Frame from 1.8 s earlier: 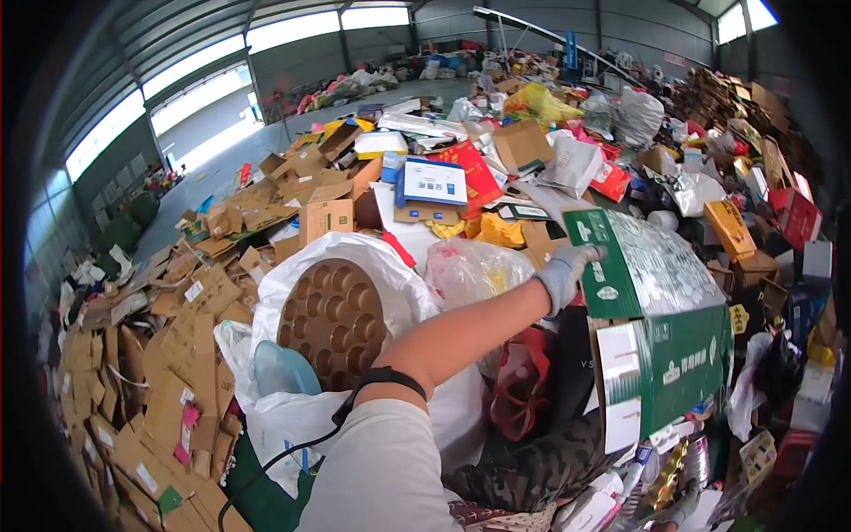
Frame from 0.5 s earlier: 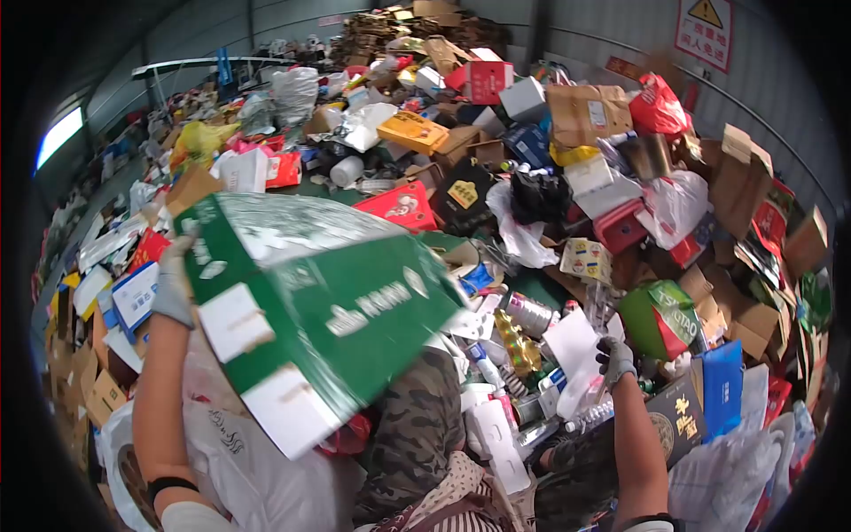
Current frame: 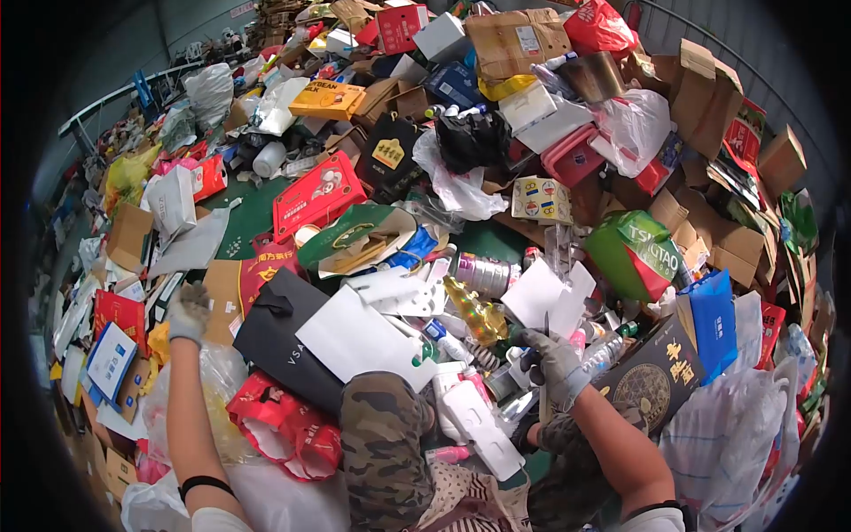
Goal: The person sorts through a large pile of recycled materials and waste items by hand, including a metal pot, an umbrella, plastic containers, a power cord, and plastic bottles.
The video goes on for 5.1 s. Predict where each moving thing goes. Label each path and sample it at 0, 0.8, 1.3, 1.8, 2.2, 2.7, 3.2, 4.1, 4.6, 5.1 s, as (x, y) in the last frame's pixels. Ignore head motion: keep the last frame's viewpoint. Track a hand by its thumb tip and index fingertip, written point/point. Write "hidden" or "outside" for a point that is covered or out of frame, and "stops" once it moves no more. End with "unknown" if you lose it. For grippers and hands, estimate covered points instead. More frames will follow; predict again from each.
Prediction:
large flattened brown cardboard box: hidden (531, 221) (545, 232) (563, 247) (578, 244) (524, 283) (320, 364) (129, 504) hidden hidden
left hand: (178, 286)/(187, 285) (511, 239)/(503, 237) unknown
right hand: (528, 332)/(520, 338) (582, 228)/(571, 240) unknown

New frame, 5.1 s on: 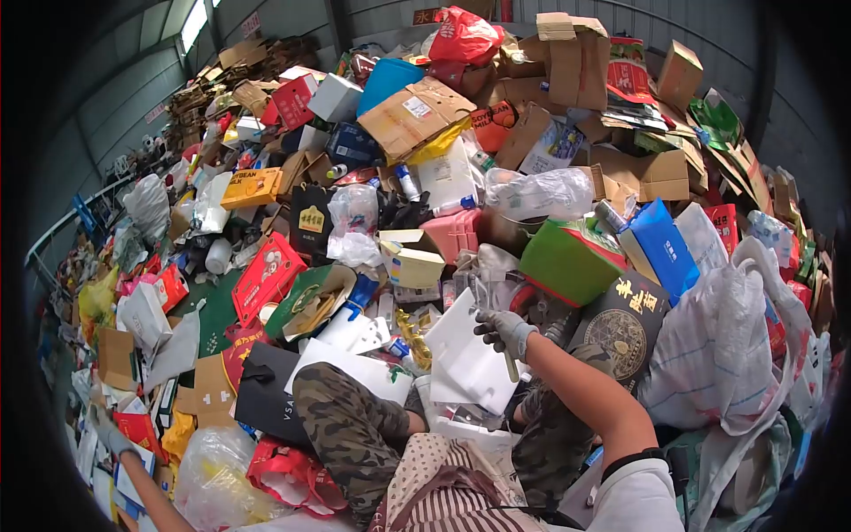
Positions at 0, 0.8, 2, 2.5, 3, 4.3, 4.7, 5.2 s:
metal pot: (503, 231) (513, 208) (424, 302) (415, 285) (459, 278) (383, 273) (379, 295) (437, 361)
metal scissors: (503, 343) (543, 259) hidden (462, 332) hidden hidden hidden hidden
left hand: (98, 404)/(93, 399) (527, 238)/(531, 229) (363, 314)/(377, 322) (361, 329)/(362, 332) (386, 310)/(386, 318) (390, 314)/(397, 315) (366, 278)/(377, 276) (387, 311)/(398, 311)
right hand: (479, 314)/(477, 321) (522, 252)/(515, 262) (503, 305)/(500, 311) (434, 288)/(438, 298) (442, 266)/(453, 271) (421, 234)/(439, 249) (487, 282)/(469, 292) (500, 361)/(496, 372)

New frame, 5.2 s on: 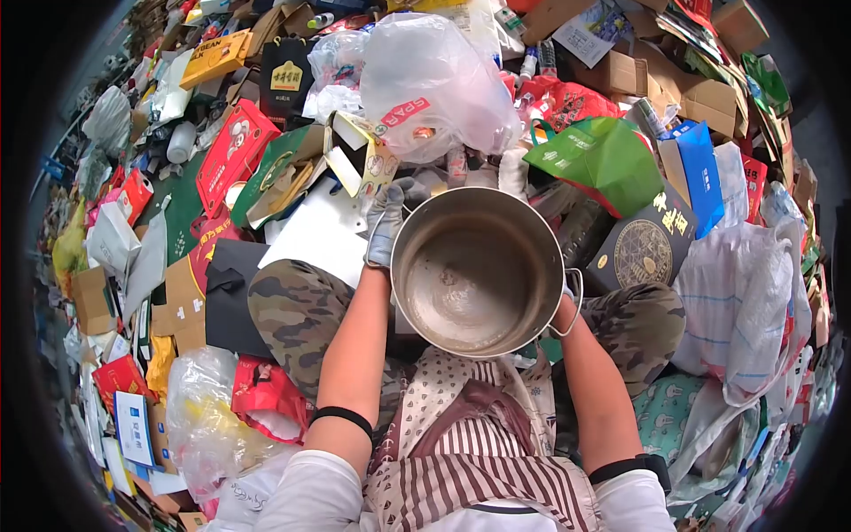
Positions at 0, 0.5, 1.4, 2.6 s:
metal pot: (477, 273) (467, 298) (445, 258) (432, 263)
left hand: (395, 187)/(410, 185) (386, 261)/(403, 261) (392, 281)/(396, 285) (365, 306)/(375, 303)
right hand: (531, 259)/(522, 270) (544, 246)/(533, 267) (511, 206)/(509, 217) (513, 206)/(507, 224)

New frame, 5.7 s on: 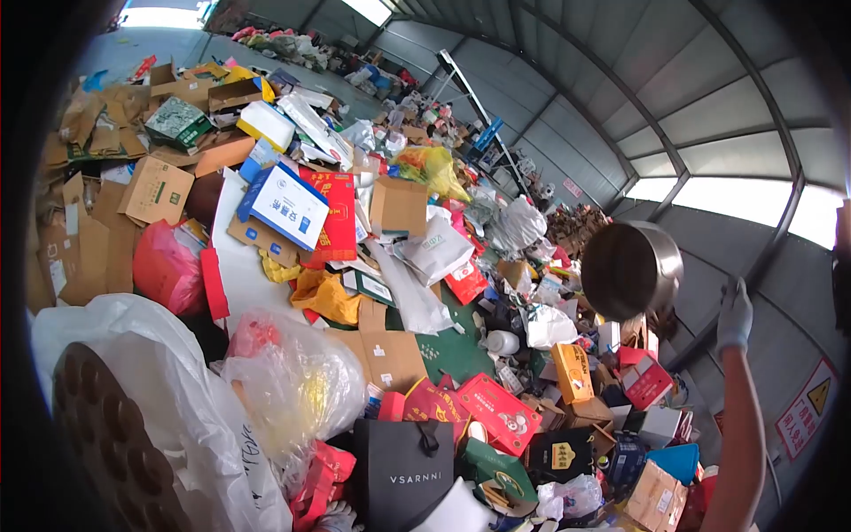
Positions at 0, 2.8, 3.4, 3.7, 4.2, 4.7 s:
left hand: (365, 527)/(354, 511) outside outside outside outside (568, 516)/(569, 513)
right hand: (734, 308)/(723, 311) outside unknown

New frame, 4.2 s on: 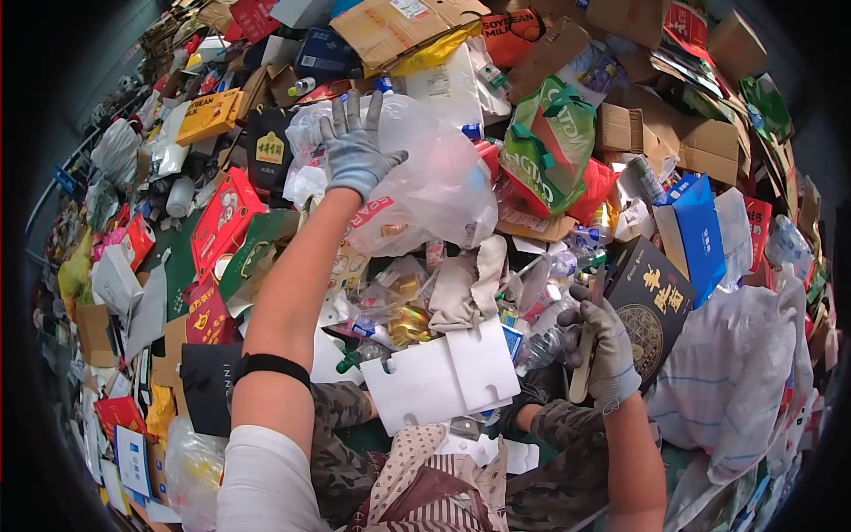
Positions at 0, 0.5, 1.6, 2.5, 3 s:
translucent SPAR plastic bag: (425, 180) (358, 220) (435, 391) (470, 350) (403, 409)
metal scissors: (584, 348) (556, 339) hidden hidden hidden
left hand: (403, 159)/(378, 104) (269, 218)/(271, 211) (463, 474)/(474, 455) (405, 267)/(404, 253) (396, 287)/(412, 276)
right hand: (588, 305)/(576, 290) (549, 302)/(538, 294) (458, 344)/(456, 336) (570, 326)/(564, 297) (514, 356)/(505, 337)

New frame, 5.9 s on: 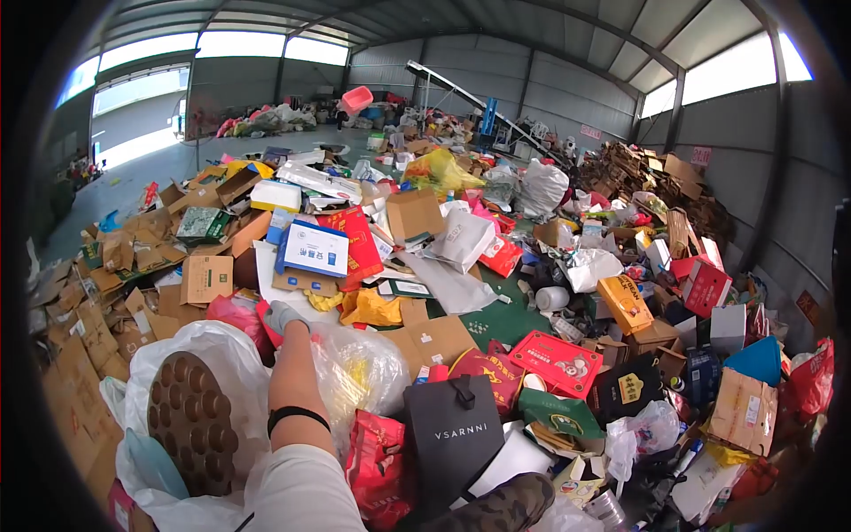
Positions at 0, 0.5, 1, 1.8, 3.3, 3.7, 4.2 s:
translucent SPAR plastic bag: (565, 519) (565, 519) (565, 519) outside (628, 387) stops
black folded umbrella: (658, 484) (658, 484) (658, 484) (658, 484) (653, 517) outside outside

